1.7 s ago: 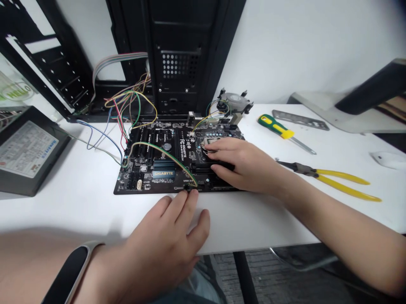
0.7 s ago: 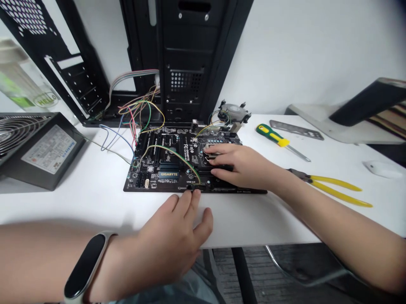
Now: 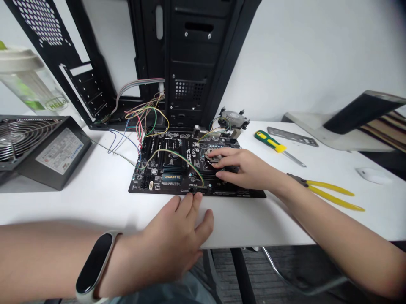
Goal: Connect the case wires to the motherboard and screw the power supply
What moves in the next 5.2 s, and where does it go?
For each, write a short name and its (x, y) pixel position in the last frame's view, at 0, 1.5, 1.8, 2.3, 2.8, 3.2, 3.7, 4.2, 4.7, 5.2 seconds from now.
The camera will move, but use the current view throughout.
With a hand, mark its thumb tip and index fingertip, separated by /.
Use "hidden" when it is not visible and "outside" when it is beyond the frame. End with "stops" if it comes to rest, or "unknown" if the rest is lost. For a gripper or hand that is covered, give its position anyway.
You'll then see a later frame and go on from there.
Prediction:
square silver CPU chip: hidden (218, 154) (218, 154) (223, 153) (269, 131) (262, 143) (256, 149) stops
metal CPU socket bracket with lever: (213, 156) (243, 153) stops
left hand: (204, 249)/(208, 212) (204, 248)/(209, 211) (204, 248)/(209, 213) (204, 249)/(209, 213) (205, 250)/(210, 213) (205, 251)/(209, 213) (205, 250)/(210, 212) (206, 246)/(209, 213) (203, 240)/(209, 212) (181, 181)/(181, 182)
right hand: (217, 172)/(211, 172) (241, 138)/(236, 131) (218, 156)/(214, 152) (222, 156)/(223, 153) (273, 127)/(271, 121) (266, 138)/(262, 136) (259, 146)/(258, 145) (258, 126)/(254, 128) (180, 152)/(176, 155) (180, 155)/(178, 158)

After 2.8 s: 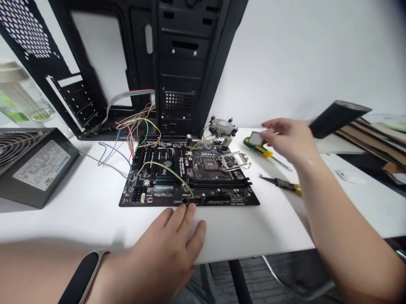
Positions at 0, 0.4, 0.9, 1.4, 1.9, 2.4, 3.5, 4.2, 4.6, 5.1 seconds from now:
square silver CPU chip: (256, 139) (250, 150) (246, 156) stops
left hand: (200, 266)/(203, 224) (200, 267)/(203, 224) (200, 266)/(203, 223) (200, 261)/(202, 224) (198, 255)/(202, 223) (173, 192)/(173, 192) (169, 173)/(165, 164) (170, 172)/(165, 164) (170, 171)/(162, 160) (170, 173)/(162, 161)
right hand: (259, 135)/(257, 129) (254, 145)/(251, 143) (249, 152)/(247, 152) (245, 135)/(242, 137) (172, 162)/(168, 164) (172, 164)/(170, 167) (171, 160)/(170, 165) (172, 161)/(168, 163) (170, 164)/(167, 164) (171, 165)/(168, 164)

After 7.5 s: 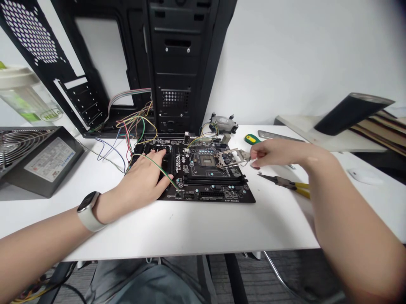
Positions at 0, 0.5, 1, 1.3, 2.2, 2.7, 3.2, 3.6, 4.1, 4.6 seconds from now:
left hand: (170, 173)/(164, 152) (170, 175)/(166, 153) (166, 173)/(169, 154) (168, 179)/(173, 166) (164, 195)/(168, 176) (161, 193)/(170, 176) (162, 193)/(170, 176) (161, 194)/(177, 176) (168, 194)/(182, 178) (169, 194)/(185, 179)
right hand: (246, 156)/(254, 158) (236, 141)/(233, 143) (201, 157)/(202, 163) (193, 160)/(190, 163) (176, 185)/(171, 175) (177, 184)/(170, 178) (194, 165)/(183, 166) (193, 167)/(182, 168) (186, 170)/(176, 169) (186, 166)/(177, 166)

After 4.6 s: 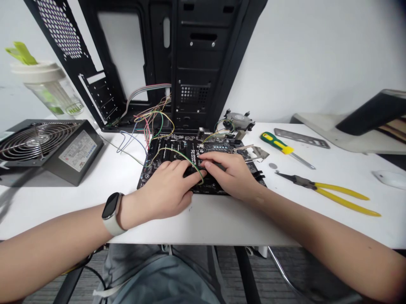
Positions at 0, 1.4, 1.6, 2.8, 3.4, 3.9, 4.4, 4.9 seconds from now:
left hand: (187, 188)/(201, 174) (189, 187)/(198, 172) (190, 187)/(199, 172) (190, 186)/(199, 171) (191, 187)/(200, 172) (192, 192)/(197, 160) (190, 177)/(204, 167) (201, 160)/(198, 146)
right hand: (206, 161)/(195, 161) (247, 153)/(261, 171) (247, 156)/(262, 171) (253, 164)/(271, 177) (259, 167)/(275, 176) (215, 147)/(219, 157) (201, 143)/(202, 150) (200, 143)/(197, 148)

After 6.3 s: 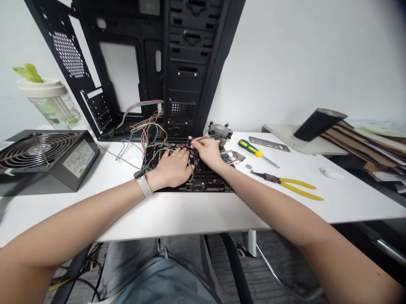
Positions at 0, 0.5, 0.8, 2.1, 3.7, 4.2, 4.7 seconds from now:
long green-yellow and grey cable: (166, 150) (166, 150) (166, 150) (168, 154) hidden (328, 148) hidden
thin multicolored cooler fan cable: (202, 138) (218, 124) (235, 125) (233, 140) stops
right hand: (193, 142)/(189, 148) (207, 130)/(205, 134) (236, 133)/(235, 135) (193, 184)/(187, 185) unknown

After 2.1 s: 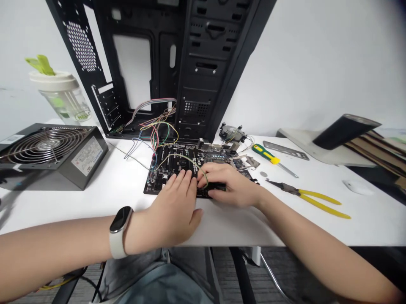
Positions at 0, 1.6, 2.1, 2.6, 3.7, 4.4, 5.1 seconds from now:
long green-yellow and grey cable: (180, 156) hidden (360, 160) hidden (299, 161) (293, 165) (293, 165)
left hand: (200, 207)/(194, 180) (205, 223)/(195, 185) (203, 220)/(194, 184) (204, 220)/(194, 185) (203, 220)/(195, 185) (204, 223)/(198, 188) (193, 257)/(186, 199)

